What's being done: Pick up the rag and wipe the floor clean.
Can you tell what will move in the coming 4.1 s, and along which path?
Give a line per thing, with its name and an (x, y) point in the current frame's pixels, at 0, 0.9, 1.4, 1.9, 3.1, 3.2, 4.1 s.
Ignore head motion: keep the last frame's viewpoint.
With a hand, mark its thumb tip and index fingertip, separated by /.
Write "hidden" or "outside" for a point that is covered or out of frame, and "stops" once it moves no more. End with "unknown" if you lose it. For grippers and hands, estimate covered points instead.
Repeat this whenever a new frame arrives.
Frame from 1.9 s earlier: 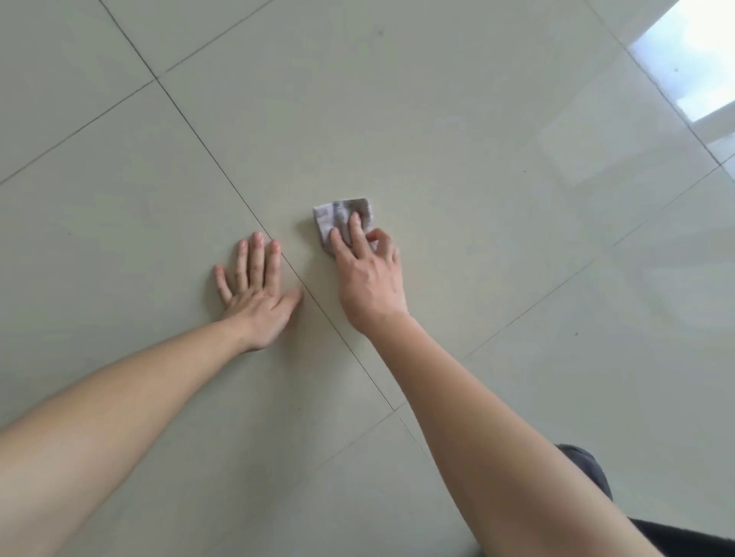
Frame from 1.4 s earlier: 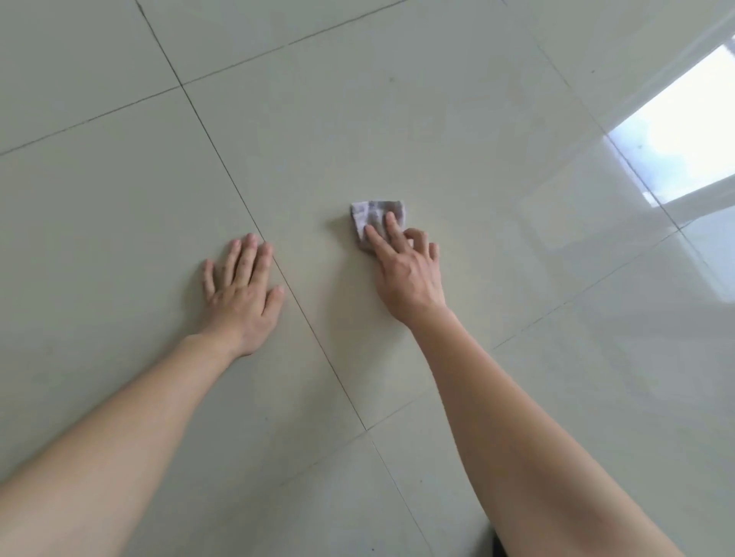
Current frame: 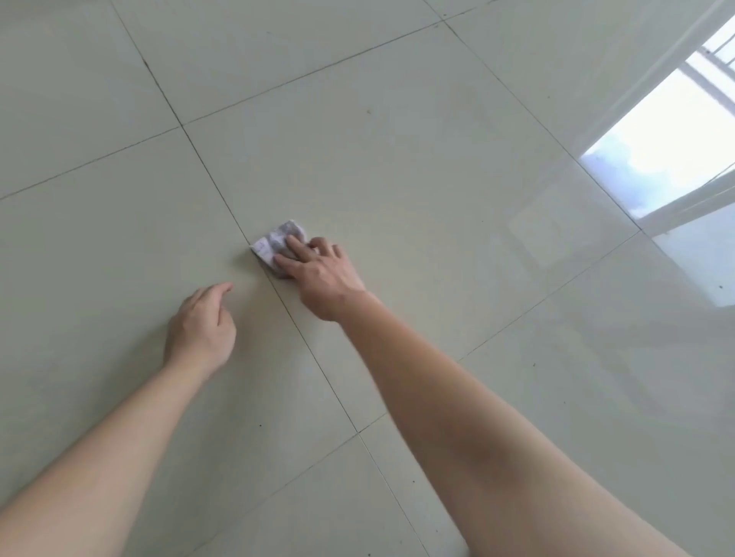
small grey rag: (280, 247) (248, 210) (362, 152) (419, 109) (140, 169) (207, 136) (522, 167)
left hand: (215, 309)/(223, 286) (201, 260)/(175, 230) (209, 227)/(177, 207) (210, 228)/(178, 207) (211, 229)/(179, 210) (211, 228)/(177, 207) (406, 207)/(390, 173)
right hand: (307, 277)/(279, 252) (279, 234)/(248, 216) (360, 185)/(352, 156) (412, 139)/(414, 114) (180, 186)/(150, 183) (244, 156)/(215, 147) (534, 202)/(520, 168)

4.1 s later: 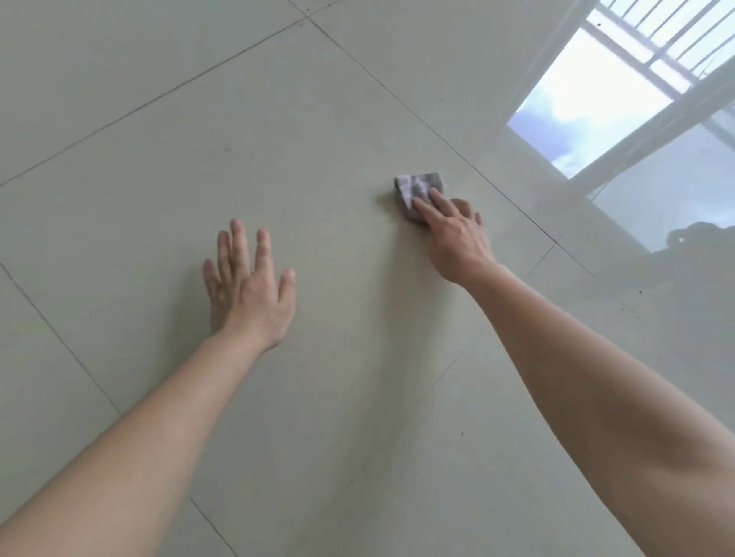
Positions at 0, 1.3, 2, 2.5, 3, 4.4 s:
small grey rag: (419, 194) (335, 237) (216, 135) (178, 90) (276, 53) (344, 248)
left hand: (286, 271)/(260, 231) (231, 241)/(193, 214) (251, 241)/(183, 204) (263, 253)/(177, 197) (262, 252)/(178, 198) (127, 452)/(122, 424)
right hand: (439, 234)/(418, 195) (370, 266)/(343, 245) (253, 159)/(227, 143) (216, 110)/(187, 102) (298, 94)/(274, 62) (358, 297)/(337, 250)

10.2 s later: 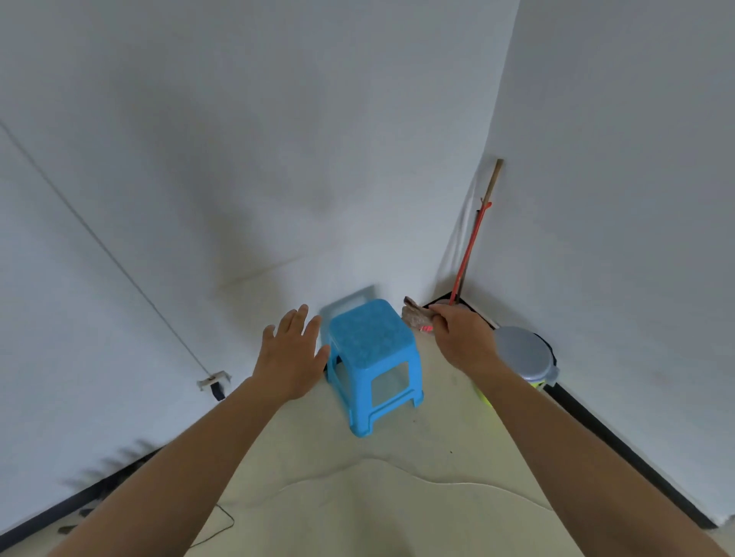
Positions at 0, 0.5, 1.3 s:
small grey rag: (418, 315) (383, 267) (380, 323)
left hand: (325, 340)/(316, 310) (328, 280)/(326, 269) (343, 336)/(343, 327)
right hand: (440, 315)/(429, 309) (395, 262)/(388, 262) (377, 341)/(372, 341)

